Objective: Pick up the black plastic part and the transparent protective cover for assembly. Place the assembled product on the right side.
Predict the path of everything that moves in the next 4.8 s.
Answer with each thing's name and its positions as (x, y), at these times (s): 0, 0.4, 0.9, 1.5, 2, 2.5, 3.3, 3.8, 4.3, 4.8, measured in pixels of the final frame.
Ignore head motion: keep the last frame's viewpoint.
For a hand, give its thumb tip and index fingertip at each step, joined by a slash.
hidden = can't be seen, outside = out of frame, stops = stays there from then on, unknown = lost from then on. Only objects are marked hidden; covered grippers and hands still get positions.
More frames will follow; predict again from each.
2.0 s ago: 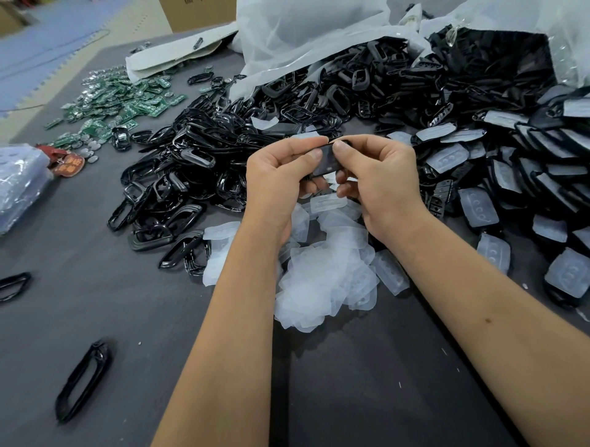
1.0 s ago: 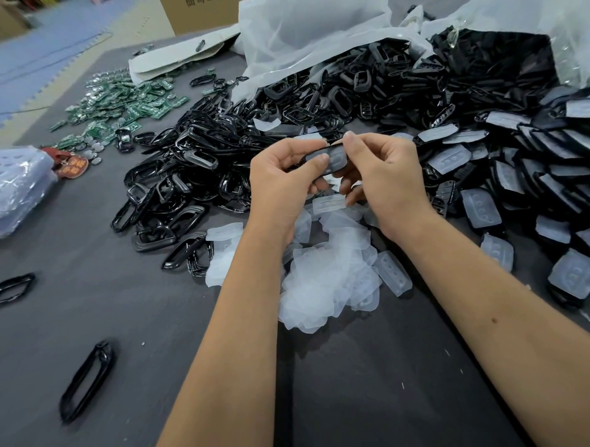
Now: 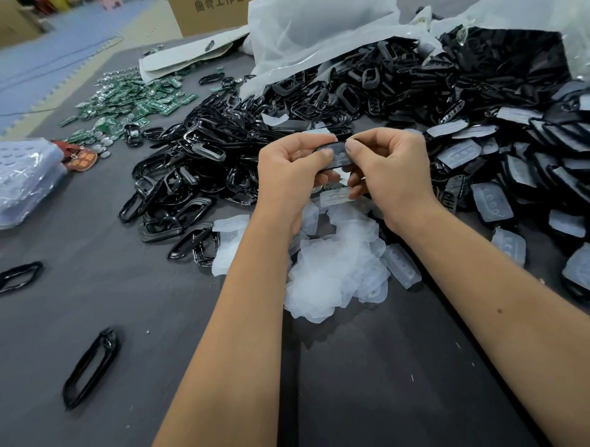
black key fob shell with translucent cover: (336, 155) (330, 152) (326, 138) (330, 142) (339, 152) (419, 126) hidden hidden hidden hidden
black plastic button insert: hidden hidden hidden hidden hidden hidden hidden hidden (343, 120) (345, 144)
left hand: (327, 158)/(333, 145) (317, 160)/(322, 149) (313, 140)/(319, 141) (316, 139)/(327, 145) (328, 145)/(339, 150) (391, 124)/(392, 116) (376, 166)/(394, 151) (313, 176)/(311, 153) (304, 170)/(305, 161) (322, 136)/(325, 153)
right hand: (350, 144)/(345, 150) (346, 147)/(334, 143) (339, 145)/(333, 154) (344, 153)/(346, 135) (351, 153)/(347, 137) (442, 126)/(424, 109) (471, 142)/(438, 146) (370, 144)/(359, 134) (365, 134)/(344, 118) (347, 150)/(332, 142)

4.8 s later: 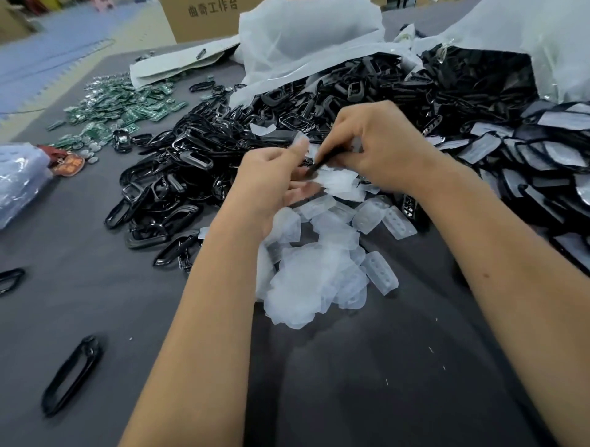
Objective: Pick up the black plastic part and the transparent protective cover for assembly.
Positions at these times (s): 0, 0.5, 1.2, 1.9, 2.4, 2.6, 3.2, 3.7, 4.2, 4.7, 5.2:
black plastic key fob frame: (301, 166) (296, 173) (307, 179) (313, 176) (313, 178) (316, 176) (314, 169) (285, 159) (288, 162) (294, 162) (302, 164)
black plastic button insert: (328, 157) (324, 170) (326, 170) (322, 162) (315, 178) (318, 177) (316, 170) (289, 160) (291, 162) hidden hidden
left hand: (306, 149)/(309, 164) (298, 178)/(301, 167) (300, 180)/(317, 175) (295, 186)/(315, 177) (301, 179)/(317, 175) (311, 181)/(313, 175) (309, 176)/(307, 167) (281, 166)/(278, 156) (285, 172)/(283, 153) (295, 169)/(293, 153) (287, 146)/(313, 154)
right hand: (330, 162)/(316, 154) (322, 175)/(319, 157) (333, 164)/(332, 158) (329, 161)/(329, 155) (327, 175)/(330, 172) (321, 174)/(333, 173) (324, 173)/(334, 171) (299, 204)/(325, 197) (323, 170)/(326, 161) (325, 159)/(327, 152) (324, 157)/(329, 157)

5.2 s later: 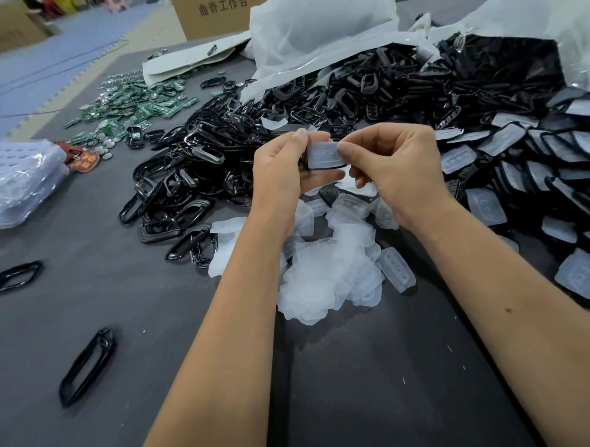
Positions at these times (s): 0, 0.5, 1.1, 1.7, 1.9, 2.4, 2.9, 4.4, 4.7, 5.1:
black plastic key fob frame: (315, 157) (324, 156) (326, 159) (332, 155) (333, 158) (334, 160) (336, 161) (327, 161) (313, 153) (321, 136)
translucent protective cover: (325, 155) (329, 156) (328, 159) (331, 156) (332, 159) (334, 161) (336, 163) (328, 161) (313, 151) hidden
left hand: (300, 138)/(327, 146) (317, 160)/(328, 146) (320, 165)/(325, 150) (320, 160)/(325, 148) (324, 161)/(327, 154) (324, 161)/(327, 159) (325, 163)/(327, 160) (325, 167)/(326, 156) (306, 159)/(315, 153) (313, 140)/(313, 143)
right hand: (338, 150)/(343, 149) (340, 151)/(362, 148) (337, 154)/(361, 144) (338, 154)/(346, 159) (337, 156)/(346, 159) (344, 154)/(344, 157) (339, 155)/(341, 152) (345, 152)/(345, 148) (326, 165)/(320, 144) (337, 146)/(333, 149)

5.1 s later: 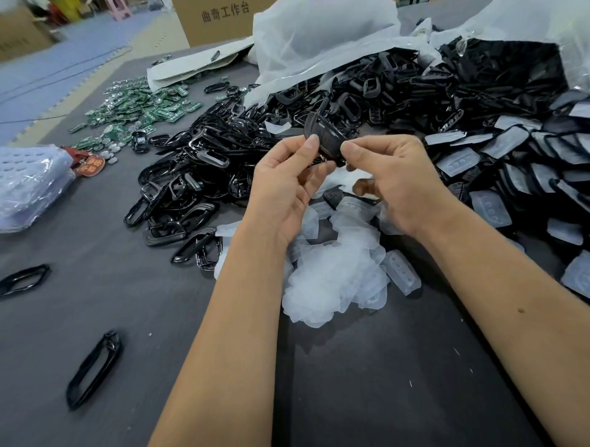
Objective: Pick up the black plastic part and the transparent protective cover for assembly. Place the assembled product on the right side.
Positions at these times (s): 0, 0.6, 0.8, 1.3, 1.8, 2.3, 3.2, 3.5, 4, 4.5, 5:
black plastic key fob frame: (325, 139) (329, 143) (330, 146) (345, 156) (360, 155) hidden hidden hidden hidden hidden hidden
black plastic button insert: (327, 139) (332, 144) (332, 146) (347, 156) (362, 154) hidden hidden hidden hidden hidden hidden
black plastic key fob frame: hidden hidden hidden hidden hidden hidden hidden (396, 162) (303, 166) (296, 164) (332, 161)
black plastic button insert: hidden hidden hidden hidden hidden hidden hidden (431, 148) (360, 168) (354, 161) (373, 152)
left hand: (317, 144)/(317, 146) (317, 143)/(324, 151) (319, 146)/(327, 151) (336, 153)/(340, 156) (339, 136)/(349, 158) (477, 102)/(453, 150) (362, 179)/(369, 153) (403, 162)/(391, 159) (309, 167)/(303, 154) (285, 163)/(281, 162) (308, 174)/(317, 159)
right hand: (341, 150)/(337, 152) (341, 161)/(344, 138) (345, 159)/(340, 143) (360, 154)/(353, 138) (372, 156)/(372, 131) (548, 139)/(504, 147) (441, 206)/(436, 200) (441, 141)/(437, 139) (359, 174)/(350, 158) (364, 161)/(363, 155) (370, 142)/(360, 136)

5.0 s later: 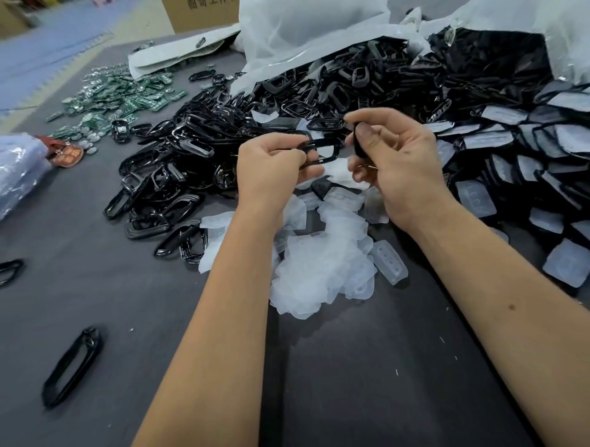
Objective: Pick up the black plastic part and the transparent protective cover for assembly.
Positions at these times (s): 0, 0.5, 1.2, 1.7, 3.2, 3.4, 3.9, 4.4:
black plastic key fob frame: (319, 151) (322, 155) (331, 151) (329, 154) (307, 146) (312, 147) stops
black plastic button insert: (360, 141) (326, 155) (331, 153) (329, 155) (310, 146) (314, 147) stops
left hand: (295, 165)/(304, 149) (302, 168)/(318, 150) (319, 158)/(320, 146) (323, 164)/(318, 149) (300, 154)/(296, 140) (307, 156)/(303, 141) (304, 159)/(304, 141) (302, 161)/(304, 140)
right hand: (357, 131)/(347, 124) (341, 156)/(339, 152) (337, 153)/(348, 146) (333, 157)/(345, 155) (347, 146)/(356, 126) (341, 149)/(351, 129) (344, 139)/(350, 137) (341, 146)/(345, 144)

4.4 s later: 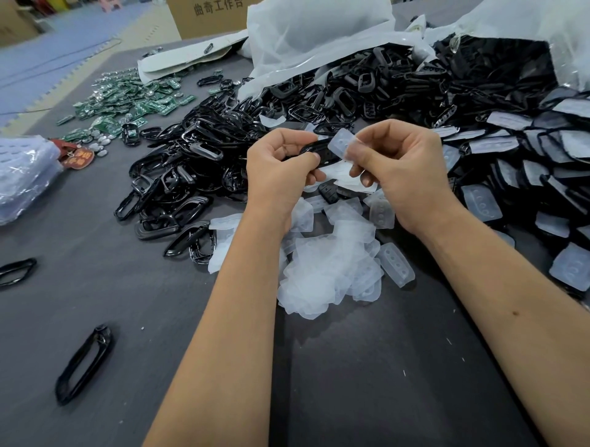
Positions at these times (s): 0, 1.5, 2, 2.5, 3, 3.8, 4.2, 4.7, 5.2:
black plastic key fob frame: (322, 152) (340, 154) (340, 152) (339, 152) (341, 154) (349, 154) (344, 152) stops
left hand: (310, 164)/(312, 144) (333, 159)/(339, 142) (334, 153)/(337, 142) (330, 155)/(333, 144) (334, 158)/(334, 144) (336, 155)/(340, 146) (334, 152)/(333, 144) (334, 159)/(332, 145) (336, 158)/(334, 148)
right hand: (349, 150)/(352, 148) (357, 146)/(363, 152) (356, 146)/(362, 151) (353, 144)/(361, 151) (353, 147)/(364, 153) (346, 148)/(353, 151) (351, 146)/(355, 145) (353, 145)/(349, 148) (350, 148)/(351, 151)

